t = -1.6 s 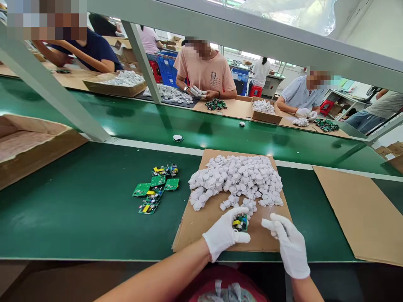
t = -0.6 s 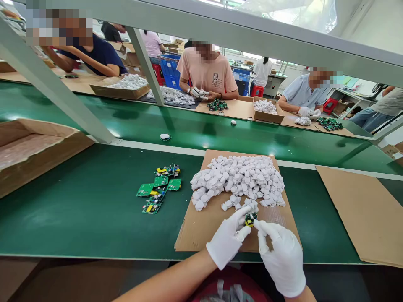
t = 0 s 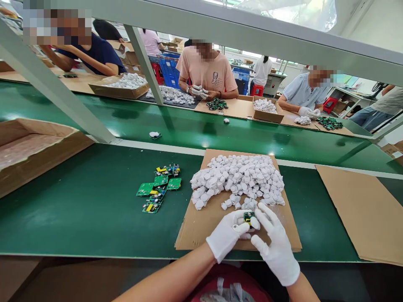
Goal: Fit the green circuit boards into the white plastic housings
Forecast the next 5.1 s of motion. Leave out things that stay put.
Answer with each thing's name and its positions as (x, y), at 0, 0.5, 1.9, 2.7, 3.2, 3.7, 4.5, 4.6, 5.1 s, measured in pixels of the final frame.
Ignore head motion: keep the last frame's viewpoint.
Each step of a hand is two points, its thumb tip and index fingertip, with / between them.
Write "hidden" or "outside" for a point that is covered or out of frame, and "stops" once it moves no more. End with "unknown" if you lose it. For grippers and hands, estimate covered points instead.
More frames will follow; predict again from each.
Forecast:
green circuit board: (249, 218) (248, 222) (257, 233) (256, 235) (250, 228) (255, 229) (255, 221) stops
left hand: (255, 226)/(257, 219) (260, 228)/(255, 232) (253, 233)/(259, 225) (255, 239)/(262, 227) (255, 230)/(255, 234) (257, 232)/(258, 240) (252, 221)/(258, 228) (256, 226)/(259, 233) (249, 218)/(258, 224)
right hand: (255, 230)/(254, 212) (252, 229)/(249, 220) (254, 228)/(251, 210) (255, 229)/(248, 213) (250, 228)/(244, 216) (248, 229)/(244, 214) (255, 225)/(246, 214) (249, 225)/(243, 217) (255, 222)/(245, 214)

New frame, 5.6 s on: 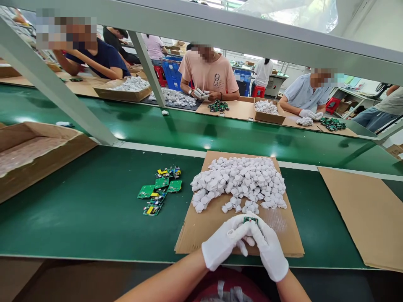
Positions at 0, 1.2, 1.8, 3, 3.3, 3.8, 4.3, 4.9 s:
green circuit board: (251, 221) (170, 142) stops
green circuit board: (175, 186) (175, 186) (194, 198) (244, 228) (242, 227) (247, 224) stops
white plastic housing: hidden hidden hidden hidden hidden (279, 225) (261, 230) (257, 226)
left hand: (256, 228)/(260, 229) (187, 170)/(191, 165) (197, 206)/(203, 187) (245, 219)/(251, 215) (244, 215)/(250, 214) (248, 223)/(252, 218) (257, 233)/(258, 219) (258, 232)/(261, 221)

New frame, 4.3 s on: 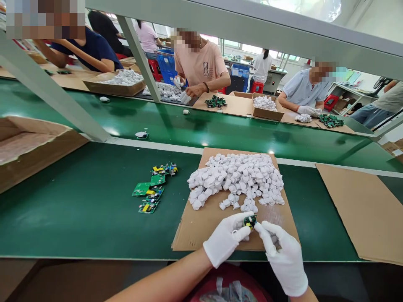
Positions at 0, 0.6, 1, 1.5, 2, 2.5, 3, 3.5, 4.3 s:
white plastic housing: (258, 226) (254, 223) (254, 219) hidden hidden hidden hidden hidden hidden
left hand: (255, 229)/(256, 216) (255, 229)/(258, 218) (259, 227)/(260, 226) (258, 226)/(260, 229) (258, 225)/(256, 232) (259, 226)/(258, 228) (254, 221)/(257, 228) (256, 228)/(260, 225) (252, 231)/(259, 227)
right hand: (261, 232)/(260, 225) (257, 229)/(255, 222) (256, 228)/(251, 218) (255, 233)/(252, 221) (249, 228)/(252, 207) (251, 232)/(244, 221) (250, 225)/(246, 210) (258, 223)/(245, 214) (252, 224)/(249, 207)

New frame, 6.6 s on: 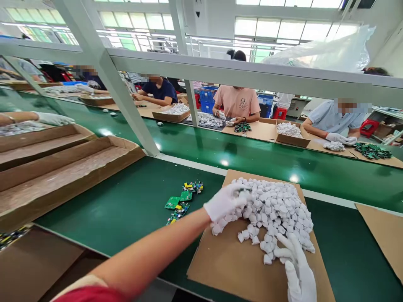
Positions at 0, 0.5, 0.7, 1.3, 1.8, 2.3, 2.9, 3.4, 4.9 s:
green circuit board: (241, 193) (219, 165) (216, 160) (208, 166) stops
green circuit board: (198, 187) (198, 187) (198, 187) (215, 190) (261, 261) (265, 255) (264, 252) (264, 255) (266, 260)
left hand: (250, 199)/(251, 190) (223, 159)/(219, 156) (217, 160)/(215, 157) (216, 199)/(219, 186) (257, 264)/(267, 251) (262, 257)/(268, 244) (263, 258)/(266, 242) (263, 258)/(266, 243) (265, 265)/(266, 245)

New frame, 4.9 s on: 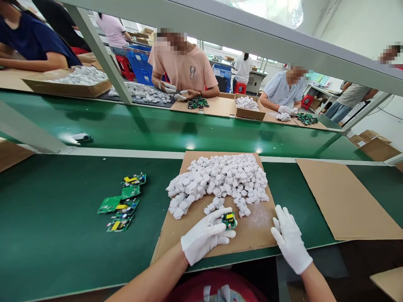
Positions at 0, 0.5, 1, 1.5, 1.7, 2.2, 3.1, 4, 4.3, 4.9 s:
green circuit board: (229, 221) (236, 225) (238, 224) (237, 221) (237, 220) (239, 222) (234, 225) (239, 222) stops
white plastic housing: hidden (265, 229) (247, 232) (245, 226) (243, 226) (243, 220) hidden hidden hidden hidden
left hand: (228, 225)/(230, 209) (236, 224)/(239, 213) (238, 225)/(237, 224) (242, 229)/(239, 219) (242, 229)/(243, 218) (245, 231)/(249, 217) (251, 232)/(245, 231) (243, 227)/(241, 235) (239, 222)/(244, 226) (243, 225)/(240, 230)
right hand: (272, 225)/(275, 208) (267, 228)/(268, 218) (252, 227)/(250, 226) (250, 233)/(250, 221) (248, 232)/(245, 223) (248, 228)/(243, 218) (238, 233)/(238, 218) (237, 230)/(240, 208) (238, 233)/(238, 215) (242, 231)/(244, 206)

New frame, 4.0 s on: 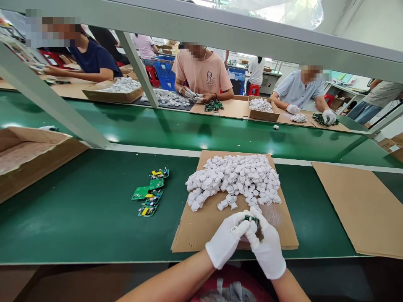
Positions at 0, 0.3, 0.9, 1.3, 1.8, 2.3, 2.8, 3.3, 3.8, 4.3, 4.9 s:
green circuit board: (251, 221) (247, 219) (249, 220) (250, 224) (248, 231) (248, 229) (249, 226) (249, 224) (245, 222) (211, 147) (209, 143)
left hand: (256, 225)/(253, 233) (252, 220)/(256, 224) (256, 223)/(252, 229) (250, 224)/(256, 221) (248, 229)/(253, 232) (254, 235)/(259, 225) (255, 230)/(259, 228) (253, 227)/(259, 226) (254, 232)/(255, 225) (217, 149)/(213, 141) (209, 139)/(206, 136)
right hand: (249, 228)/(253, 207) (250, 231)/(251, 214) (254, 230)/(257, 205) (257, 221)/(253, 204) (249, 229)/(246, 210) (251, 231)/(250, 208) (250, 226)/(245, 214) (247, 230)/(243, 213) (253, 223)/(248, 210) (254, 213)/(256, 212) (255, 210)/(257, 215)

